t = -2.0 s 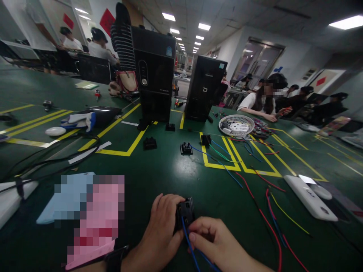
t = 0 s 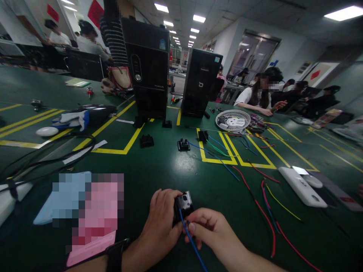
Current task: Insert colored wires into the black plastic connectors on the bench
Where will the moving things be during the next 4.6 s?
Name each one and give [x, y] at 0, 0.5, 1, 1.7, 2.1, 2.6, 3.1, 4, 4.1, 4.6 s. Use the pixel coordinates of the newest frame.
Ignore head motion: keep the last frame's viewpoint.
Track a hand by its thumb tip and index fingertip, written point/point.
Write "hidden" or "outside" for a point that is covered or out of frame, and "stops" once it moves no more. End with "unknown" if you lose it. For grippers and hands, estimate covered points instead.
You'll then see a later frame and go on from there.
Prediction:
blue wire: hidden hidden hidden [199, 198] [193, 148] hidden hidden hidden [196, 147] [196, 147]
right hand: [189, 226]/[186, 223] [190, 221]/[187, 220] [196, 207]/[193, 205] [199, 198]/[197, 196] [195, 154]/[192, 153] [186, 145]/[189, 144] [185, 145]/[188, 141] [186, 145]/[186, 143] [186, 158]/[188, 157] [205, 208]/[209, 214]

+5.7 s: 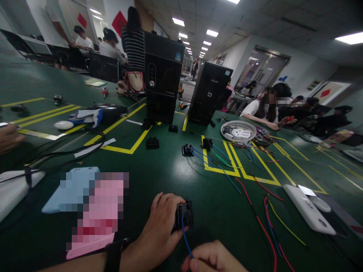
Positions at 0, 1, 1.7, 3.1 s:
blue wire: hidden [189, 248] [197, 238] [199, 243]

